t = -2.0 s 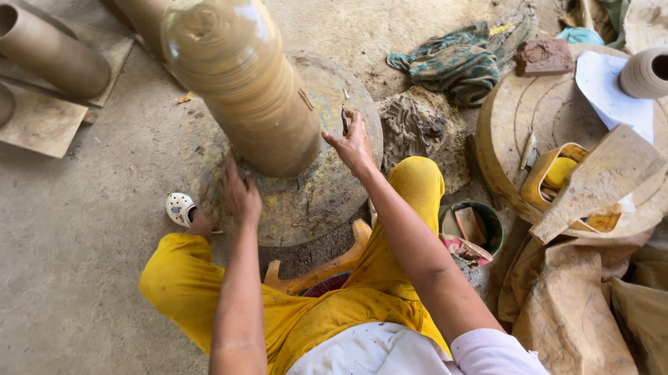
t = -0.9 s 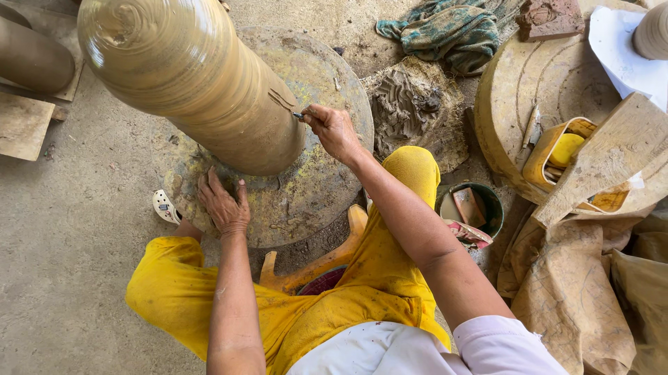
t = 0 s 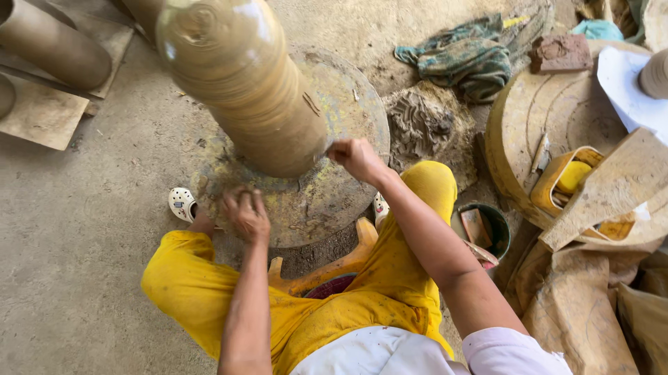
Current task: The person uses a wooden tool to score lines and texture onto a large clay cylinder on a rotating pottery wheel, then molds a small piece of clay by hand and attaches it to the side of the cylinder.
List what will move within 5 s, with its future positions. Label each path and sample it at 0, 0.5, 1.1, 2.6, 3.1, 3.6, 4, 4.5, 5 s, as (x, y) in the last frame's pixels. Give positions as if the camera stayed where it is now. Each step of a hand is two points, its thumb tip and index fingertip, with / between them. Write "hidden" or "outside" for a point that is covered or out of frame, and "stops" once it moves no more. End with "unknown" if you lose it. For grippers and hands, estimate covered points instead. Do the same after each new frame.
thin scoring tool: (327, 154) (302, 190) (256, 208) stops
left hand: (258, 189)/(253, 191) (288, 209)/(284, 203) (286, 216)/(272, 205) (215, 209)/(190, 211) (217, 209)/(193, 211) (209, 210)/(191, 216) (215, 213)/(197, 218) (218, 219)/(201, 230) (224, 234)/(220, 242)
right hand: (331, 153)/(323, 150) (314, 200)/(307, 196) (471, 209)/(472, 214) (313, 112)/(297, 123) (303, 125)/(290, 125) (466, 219)/(465, 222) (446, 231)/(453, 235) (458, 177)/(460, 184) (350, 100)/(341, 90)

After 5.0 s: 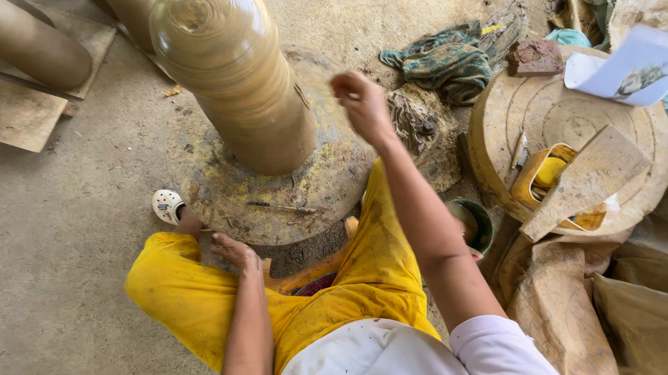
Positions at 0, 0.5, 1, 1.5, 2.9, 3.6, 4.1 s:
tall domed clay cylinder: (240, 83) (226, 99) (220, 85) (234, 88) (232, 81) (243, 88) (243, 88)
paint-flecked pottery wheel: (276, 148) (297, 132) (286, 140) (255, 157) (279, 142) (285, 88) (267, 182)
left hand: (215, 235)/(210, 244) (223, 243)/(222, 248) (259, 234)/(258, 238) (212, 212)/(187, 227) (201, 218)/(187, 225) (181, 247)/(183, 242) (163, 270)/(166, 271)
right hand: (339, 95)/(330, 85) (445, 215)/(438, 213) (436, 221)/(434, 221) (405, 144)/(400, 140) (385, 144)/(378, 133) (396, 138)/(389, 117) (394, 118)/(379, 102)

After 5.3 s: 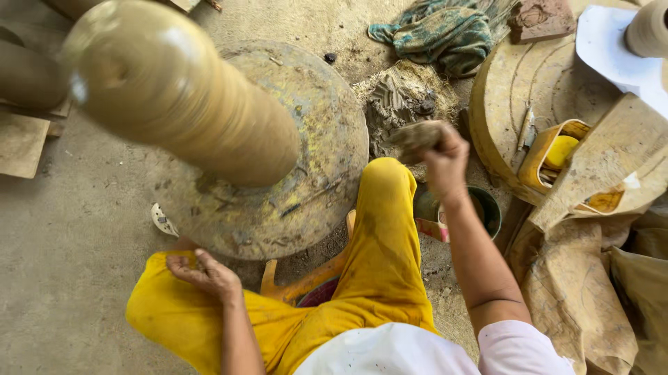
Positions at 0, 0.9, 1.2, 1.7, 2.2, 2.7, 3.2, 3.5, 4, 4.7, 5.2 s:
small lump of clay: (415, 139) (273, 303) (265, 301) (268, 316) (271, 303) (280, 297) (274, 307) (277, 300) (279, 290) (280, 285) (285, 298)
left hand: (190, 253)/(166, 259) (255, 360)/(249, 278) (247, 308)/(242, 282) (242, 320)/(262, 263) (244, 312)/(262, 287) (289, 322)/(265, 289) (291, 351)/(234, 287) (293, 319)/(254, 293) (274, 300)/(263, 282) (285, 311)/(257, 274) (289, 305)/(271, 281)
right hand: (421, 142)/(417, 140) (286, 304)/(271, 291) (271, 311)/(267, 291) (276, 320)/(263, 252) (293, 284)/(269, 262) (289, 299)/(279, 276) (292, 287)/(281, 274) (296, 284)/(284, 275) (297, 282)/(283, 271) (286, 287)/(277, 256) (296, 309)/(279, 287)

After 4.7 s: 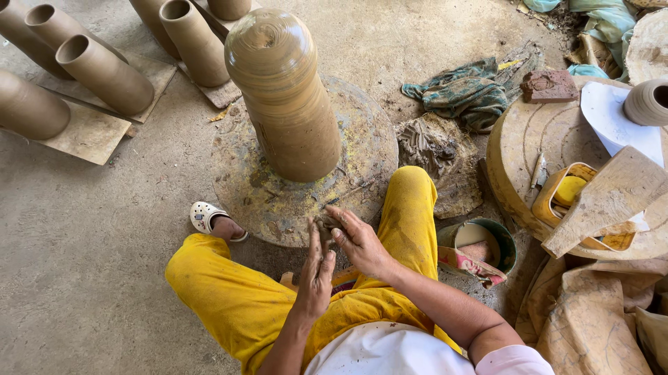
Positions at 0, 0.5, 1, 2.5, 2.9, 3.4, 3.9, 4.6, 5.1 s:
small lump of clay: (327, 229) (328, 245) (330, 242) (327, 241) (324, 246) (325, 248) (329, 243) (338, 250) (336, 259)
left hand: (329, 249)/(309, 217) (329, 255)/(317, 232) (337, 262)/(312, 223) (322, 248)/(314, 233) (331, 256)/(313, 227) (325, 261)/(311, 228) (327, 266)/(327, 229) (341, 254)/(337, 238) (334, 254)/(341, 246)
right hand: (331, 232)/(327, 207) (336, 254)/(326, 228) (339, 258)/(327, 219) (340, 247)/(335, 210) (343, 254)/(331, 244) (342, 259)/(339, 247) (390, 276)/(377, 264) (348, 263)/(339, 228) (346, 278)/(338, 242)

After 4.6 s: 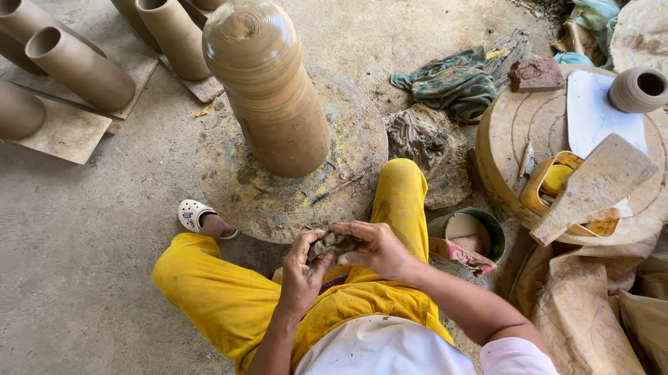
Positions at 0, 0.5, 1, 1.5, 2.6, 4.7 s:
small lump of clay: (330, 247) (328, 255) (341, 267) (289, 255) (313, 245) (312, 229)
small scrap of clay: hidden hidden hidden (425, 202) (503, 251) hidden
left hand: (332, 251)/(328, 234) (325, 251)/(333, 242) (345, 261)/(346, 263) (303, 248)/(303, 247) (309, 226)/(308, 245) (287, 249)/(280, 191)
right hand: (340, 260)/(330, 224) (338, 275)/(330, 239) (350, 271)/(343, 255) (423, 206)/(423, 186) (500, 252)/(505, 236) (308, 203)/(312, 163)

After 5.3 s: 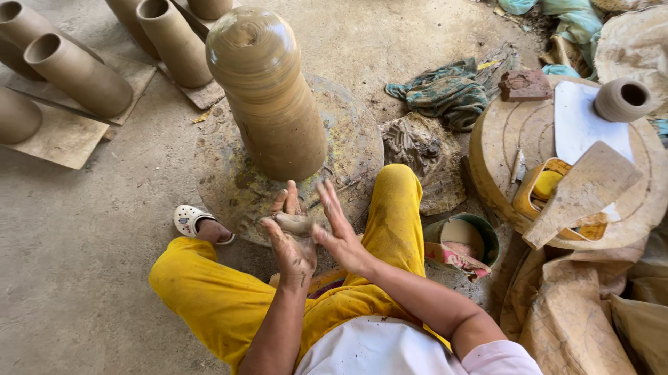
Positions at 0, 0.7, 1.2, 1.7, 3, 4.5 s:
small lump of clay: (295, 224) (319, 229) (302, 240) (307, 221) hidden (332, 222)
left hand: (266, 225)/(287, 195) (311, 234)/(309, 222) (291, 236)/(298, 205) (276, 227)/(282, 185) (301, 223)/(301, 191) (315, 234)/(311, 185)
right hand: (317, 230)/(318, 191) (339, 229)/(330, 217) (340, 199)/(333, 169) (329, 189)/(322, 173) (313, 206)/(316, 172) (331, 196)/(324, 175)

